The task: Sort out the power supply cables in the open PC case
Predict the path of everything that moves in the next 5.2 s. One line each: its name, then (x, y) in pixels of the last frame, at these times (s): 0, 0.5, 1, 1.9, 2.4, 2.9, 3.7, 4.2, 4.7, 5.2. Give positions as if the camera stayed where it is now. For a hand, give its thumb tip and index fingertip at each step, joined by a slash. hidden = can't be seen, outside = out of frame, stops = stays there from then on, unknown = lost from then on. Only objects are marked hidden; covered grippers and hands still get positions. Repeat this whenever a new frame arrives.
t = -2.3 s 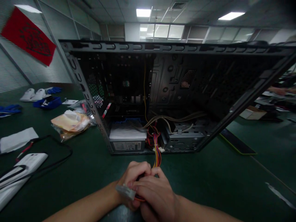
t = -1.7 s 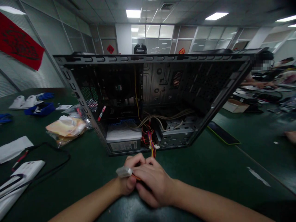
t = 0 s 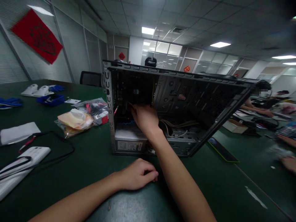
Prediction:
multicoloured power cable bundle with white 24-pin connector: (131, 106) (132, 106) (131, 106) (136, 113) (136, 113) (136, 113) (136, 113) (138, 175) (144, 179) (144, 151)
left hand: (159, 174)/(158, 183) (159, 175)/(158, 183) (157, 175)/(161, 182) (131, 135)/(138, 130) (122, 129)/(134, 124) (124, 132)/(141, 125) (129, 128)/(139, 124) (156, 169)/(161, 172) (152, 165)/(159, 157) (147, 152)/(149, 151)
right hand: (134, 109)/(135, 110) (134, 109)/(135, 109) (132, 109)/(134, 110) (121, 130)/(127, 132) (135, 183)/(144, 184) (134, 181)/(142, 180) (133, 180)/(141, 180) (135, 180)/(132, 173) (143, 196)/(150, 184) (146, 165)/(144, 164)

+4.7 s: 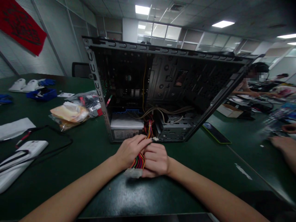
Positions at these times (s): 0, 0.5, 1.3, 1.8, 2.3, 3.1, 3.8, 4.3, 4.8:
multicoloured power cable bundle with white 24-pin connector: (138, 163) (137, 137) (142, 138) (140, 137) (141, 137) (141, 136) (142, 136) stops
left hand: (148, 150)/(154, 144) (141, 139)/(144, 138) (145, 140)/(150, 138) (145, 138)/(150, 140) (145, 139)/(148, 144) (145, 139)/(148, 138) stops
right hand: (138, 177)/(146, 167) (141, 151)/(140, 150) (148, 146)/(145, 147) (146, 147)/(144, 145) (147, 143)/(147, 146) (145, 143)/(146, 145) (147, 142)/(148, 143) (145, 144)/(148, 149) (146, 142)/(149, 147)

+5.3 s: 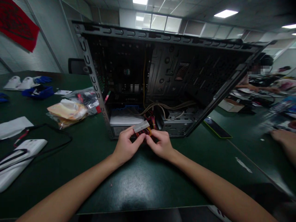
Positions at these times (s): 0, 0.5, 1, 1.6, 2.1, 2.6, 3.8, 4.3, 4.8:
multicoloured power cable bundle with white 24-pin connector: (143, 131) (145, 132) (147, 130) (148, 131) (147, 129) (147, 130) (146, 130) (145, 132) (145, 137)
left hand: (144, 135)/(147, 132) (145, 135)/(147, 137) (142, 133)/(143, 139) (145, 135)/(144, 140) (142, 132)/(143, 135) (143, 133)/(144, 137) (143, 132)/(148, 133) (144, 137)/(147, 150) (142, 140)/(148, 151)
right hand: (147, 136)/(150, 143) (146, 139)/(148, 145) (144, 138)/(146, 141) (147, 137)/(148, 144) (146, 137)/(147, 140) (144, 137)/(147, 141) (144, 143)/(147, 143) (144, 145)/(145, 141) (145, 147)/(144, 146)

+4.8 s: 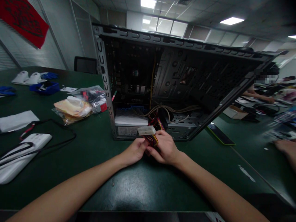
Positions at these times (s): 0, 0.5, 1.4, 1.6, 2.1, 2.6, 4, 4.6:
multicoloured power cable bundle with white 24-pin connector: (150, 138) (153, 138) (153, 138) (153, 139) (153, 138) (152, 138) (123, 91) (128, 90)
left hand: (147, 140)/(151, 152) (150, 141)/(152, 153) (150, 140)/(153, 150) (151, 140)/(154, 151) (151, 140)/(154, 150) (151, 140)/(153, 152) (150, 139)/(156, 156) (153, 140)/(157, 157)
right hand: (149, 148)/(148, 147) (149, 149)/(151, 150) (150, 148)/(151, 150) (149, 148)/(150, 149) (149, 148)/(150, 149) (149, 148)/(151, 150) (127, 100)/(129, 103) (133, 94)/(134, 98)

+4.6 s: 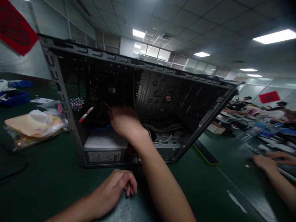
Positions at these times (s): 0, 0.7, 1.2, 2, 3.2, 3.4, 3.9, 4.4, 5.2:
left hand: (130, 173)/(137, 193) (129, 169)/(137, 193) (130, 173)/(137, 193) (133, 179)/(137, 199) (135, 181)/(137, 201) (136, 182)/(138, 201) (137, 183)/(138, 203) (138, 184)/(138, 204) (139, 185)/(138, 205)

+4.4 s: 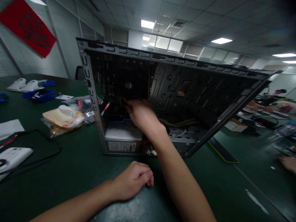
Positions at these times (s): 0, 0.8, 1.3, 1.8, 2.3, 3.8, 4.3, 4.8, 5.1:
multicoloured power cable bundle with white 24-pin connector: (126, 102) (126, 103) (125, 103) (123, 102) (123, 109) (132, 178) (136, 176) (128, 172) (131, 172)
left hand: (153, 171)/(153, 189) (154, 173)/(153, 190) (155, 175)/(154, 189) (154, 166)/(153, 176) (131, 139)/(139, 135) (137, 161)/(149, 159) (132, 166)/(142, 160) (135, 162)/(138, 154) (136, 151)/(139, 150)
right hand: (128, 107)/(128, 108) (128, 108)/(128, 109) (127, 107)/(127, 109) (125, 106)/(127, 109) (135, 125)/(141, 135) unknown

